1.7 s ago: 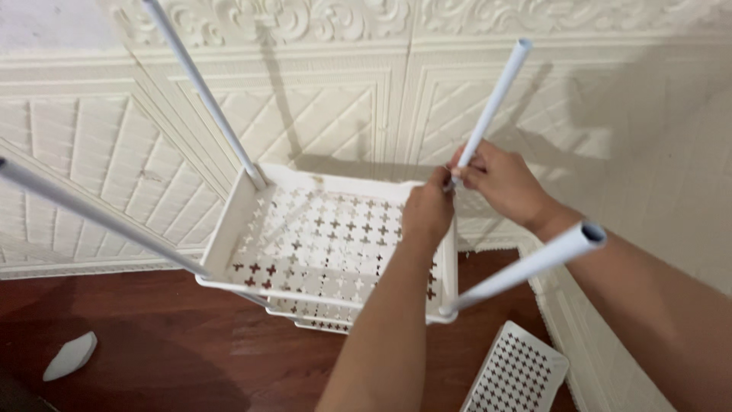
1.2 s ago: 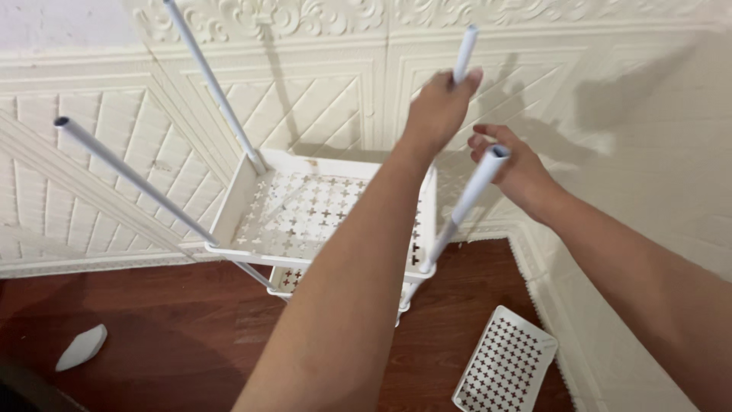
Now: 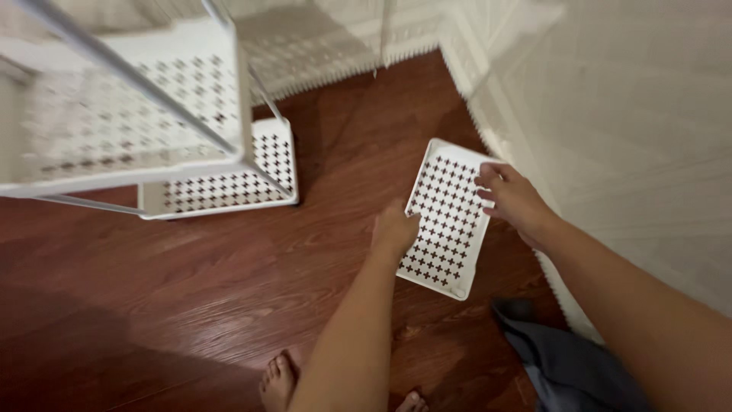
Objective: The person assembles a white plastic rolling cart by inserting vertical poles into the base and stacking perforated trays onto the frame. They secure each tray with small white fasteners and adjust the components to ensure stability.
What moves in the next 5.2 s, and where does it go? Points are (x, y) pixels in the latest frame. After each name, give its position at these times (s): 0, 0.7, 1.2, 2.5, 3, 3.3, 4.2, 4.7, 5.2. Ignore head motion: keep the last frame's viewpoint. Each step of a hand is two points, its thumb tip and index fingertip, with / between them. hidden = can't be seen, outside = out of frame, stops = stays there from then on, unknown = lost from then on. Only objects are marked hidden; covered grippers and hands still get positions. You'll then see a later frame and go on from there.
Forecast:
white perforated tray: (447, 219) (449, 203) outside hidden hidden hidden hidden hidden hidden
left hand: (415, 214)/(403, 204) (385, 233)/(384, 226) (243, 32)/(255, 10) unknown
right hand: (485, 167)/(483, 167) (491, 208)/(508, 196) (653, 1)/(671, 1) unknown

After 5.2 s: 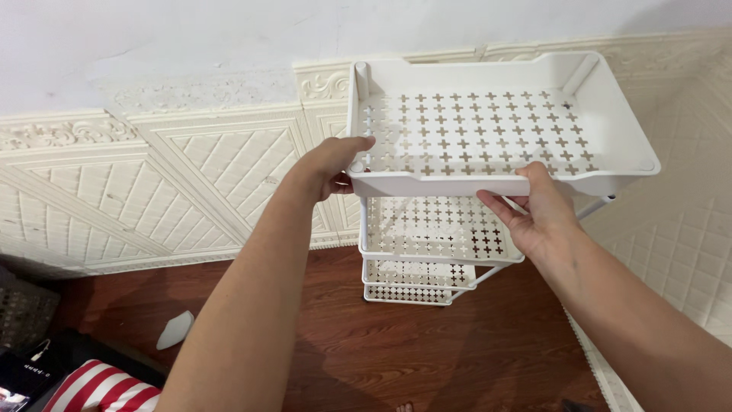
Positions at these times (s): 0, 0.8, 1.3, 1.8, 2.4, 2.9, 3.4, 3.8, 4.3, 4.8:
left hand: (371, 141)/(370, 156) (369, 140)/(367, 155) (361, 132)/(366, 161) (361, 136)/(362, 168) (366, 137)/(365, 172) (367, 134)/(367, 175) (349, 119)/(367, 155) (347, 120)/(364, 157) (347, 120)/(362, 162) (346, 122)/(349, 167)
right hand: (519, 168)/(515, 173) (458, 180)/(448, 207) (362, 194)/(370, 187) (363, 195)/(372, 187) (369, 201)/(371, 188) (369, 200)/(372, 186) (368, 203)/(368, 182) (369, 198)/(364, 176) (367, 197)/(362, 179) (362, 197)/(363, 181)

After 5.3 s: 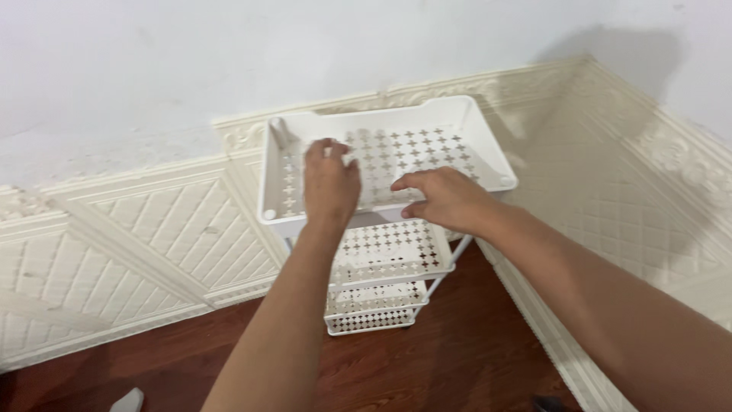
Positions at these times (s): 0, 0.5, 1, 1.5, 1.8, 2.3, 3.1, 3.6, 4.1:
white perforated tray: (383, 167) (361, 174) (359, 172) (361, 170) (356, 169) (300, 198) (267, 203) stops
left hand: (355, 165)/(347, 152) (480, 183)/(470, 174) (498, 197)/(480, 184) (492, 195)/(480, 187) (475, 191)/(466, 182) (430, 190)/(417, 184) (398, 188)/(384, 184) stops
right hand: (402, 218)/(395, 191) (484, 211)/(493, 156) (474, 217)/(484, 171) (470, 216)/(484, 198) (460, 216)/(455, 200) (420, 217)/(411, 212) (384, 216)/(375, 215) (389, 216)/(379, 208) (382, 218)/(375, 216)

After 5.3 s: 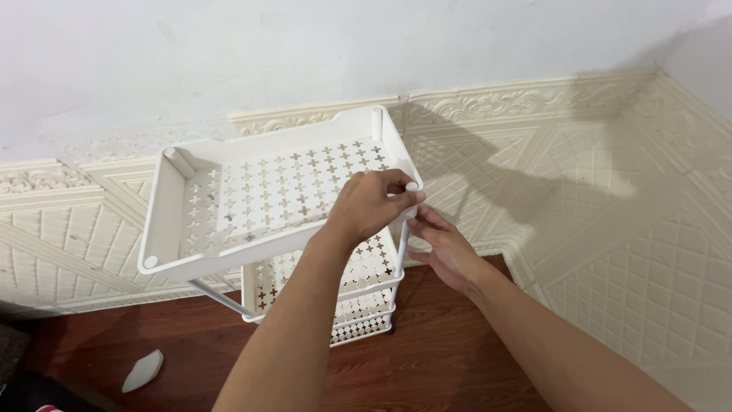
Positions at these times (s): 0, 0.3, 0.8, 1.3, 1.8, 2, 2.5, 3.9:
white tiered rolling cart: (352, 280) (352, 280) (352, 280) (352, 280) (352, 280) (352, 280) (352, 280) (337, 293)
left hand: (422, 197)/(410, 188) (423, 197)/(409, 190) (425, 194)/(412, 187) (418, 189)/(406, 184) (419, 193)/(406, 188) (420, 195)/(407, 189) (424, 198)/(410, 191) (420, 248)/(389, 247)
right hand: (412, 220)/(406, 215) (411, 220)/(405, 218) (415, 220)/(405, 217) (413, 222)/(405, 207) (414, 221)/(407, 214) (415, 220)/(408, 214) (418, 222)/(410, 216) (414, 171)/(416, 167)

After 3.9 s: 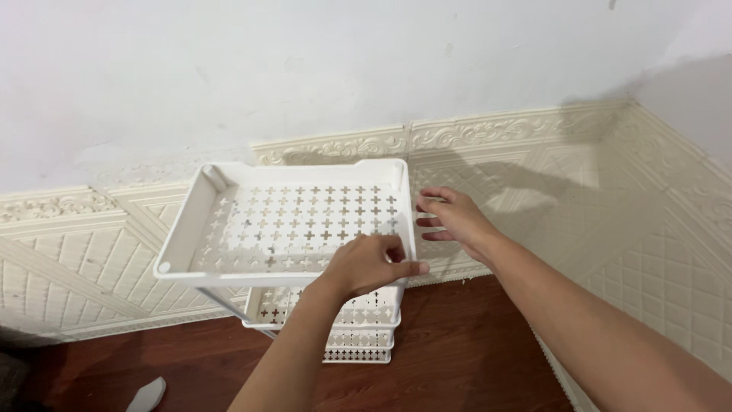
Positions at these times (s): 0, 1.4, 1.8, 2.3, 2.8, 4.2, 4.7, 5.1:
white perforated tray: (295, 224) (306, 234) (306, 231) (311, 227) (311, 225) (327, 213) (324, 217) (333, 220)
white tiered rolling cart: (349, 314) (379, 327) (380, 322) (371, 320) (366, 328) (365, 302) (341, 303) (345, 309)
left hand: (426, 270)/(397, 270) (415, 265)/(414, 260) (418, 258)/(413, 257) (417, 264)/(415, 258) (408, 269)/(412, 265) (372, 227)/(377, 225) (436, 226)/(432, 226) (450, 230)/(446, 232)
right hand: (420, 199)/(421, 195) (428, 265)/(416, 256) (426, 265)/(416, 259) (426, 264)/(417, 254) (425, 229)/(413, 230) (450, 234)/(457, 215) (439, 242)/(435, 238) (469, 220)/(453, 221)

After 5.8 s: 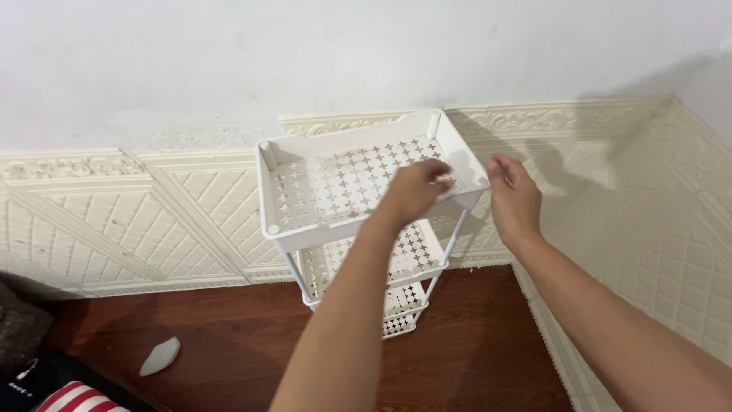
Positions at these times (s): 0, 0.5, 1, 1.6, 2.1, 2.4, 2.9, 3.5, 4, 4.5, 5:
white perforated tray: (364, 181) (368, 173) (404, 174) (485, 160) (487, 162) (486, 159) (488, 160) (488, 156) (492, 151) stops
white tiered rolling cart: (385, 269) (374, 267) (402, 275) (463, 269) (463, 270) (463, 267) (467, 268) (471, 268) (470, 274) stops
left hand: (448, 183)/(444, 171) (381, 211)/(384, 203) (406, 210)/(411, 207) (441, 203)/(461, 186) (436, 214)/(457, 184) (435, 212)/(456, 180) (436, 216)/(454, 181) (437, 214)/(458, 175) (453, 204)/(449, 162) (439, 161)/(435, 167) (511, 167)/(505, 166)
right hand: (489, 164)/(488, 160) (417, 201)/(413, 201) (449, 211)/(442, 210) (523, 202)/(514, 197) (526, 202)/(516, 199) (526, 199)/(517, 195) (528, 196)/(516, 184) (531, 211)/(517, 186) (521, 205)/(524, 175) (553, 163)/(538, 167) (512, 175)/(494, 178)

